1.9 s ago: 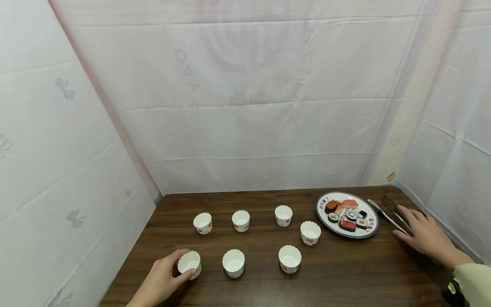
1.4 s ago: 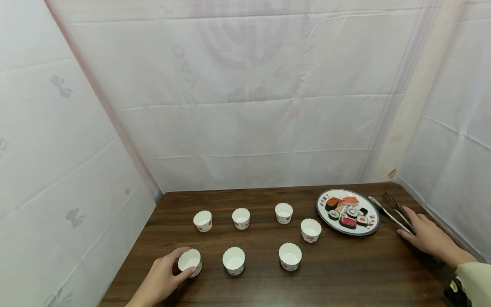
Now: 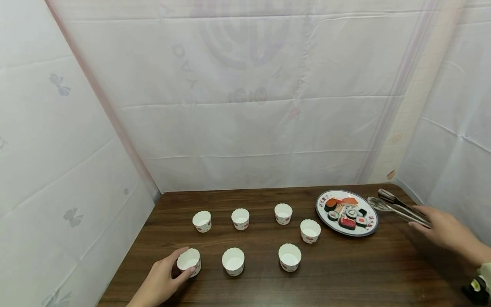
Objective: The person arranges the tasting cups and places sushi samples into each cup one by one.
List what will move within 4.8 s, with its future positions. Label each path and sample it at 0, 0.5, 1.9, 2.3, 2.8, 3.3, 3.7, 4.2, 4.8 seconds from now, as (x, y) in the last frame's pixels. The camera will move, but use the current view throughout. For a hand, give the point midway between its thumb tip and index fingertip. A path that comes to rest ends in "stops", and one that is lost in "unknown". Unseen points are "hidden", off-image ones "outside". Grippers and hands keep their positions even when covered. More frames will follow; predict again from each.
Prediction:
metal serving tongs: (400, 209) (397, 215) (393, 226) (392, 226) (391, 225) (392, 224) (393, 222) (389, 214) (374, 205)
sushi roll with orange center: (361, 222) (361, 222) (361, 222) (364, 222) (364, 221) (364, 221) (365, 218) (360, 211) (345, 201)
right hand: (408, 217) (402, 222) (400, 233) (401, 231) (401, 229) (401, 229) (402, 227) (398, 219) (381, 208)

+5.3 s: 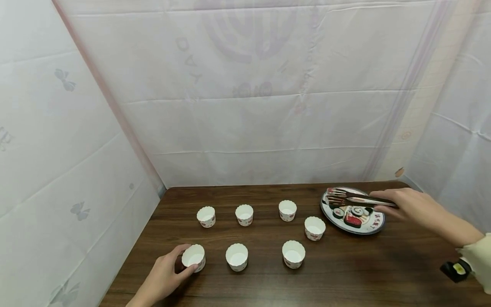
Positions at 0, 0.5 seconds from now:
metal serving tongs: (362, 200) (336, 197)
sushi roll with orange center: (332, 196) (308, 195)
right hand: (366, 202) (342, 199)

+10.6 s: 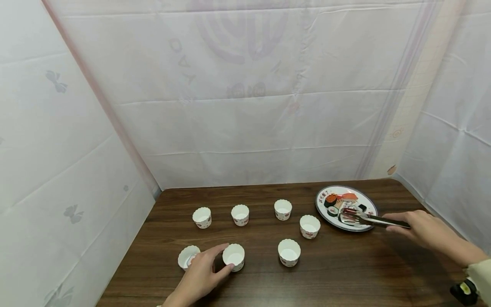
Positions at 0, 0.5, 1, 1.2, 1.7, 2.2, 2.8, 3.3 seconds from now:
metal serving tongs: (374, 220) (374, 220) (374, 215) (370, 212) (362, 206) (349, 205) (330, 205) hidden
red tuna nigiri sushi: (348, 217) (348, 217) (347, 213) (344, 208) (336, 205) (324, 203) (305, 204) hidden
right hand: (380, 224) (380, 225) (379, 219) (377, 214) (368, 209) (353, 207) (334, 208) unknown

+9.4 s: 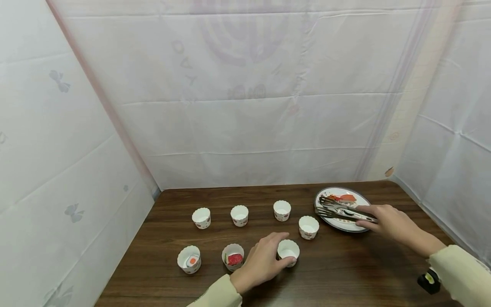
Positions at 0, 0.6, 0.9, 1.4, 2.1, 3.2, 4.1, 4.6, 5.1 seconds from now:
metal serving tongs: (348, 212) (351, 212) (351, 212) (353, 213) (356, 214) (358, 215) stops
right hand: (349, 217) (354, 217) (355, 217) (357, 218) (360, 219) (361, 220) (363, 222) stops

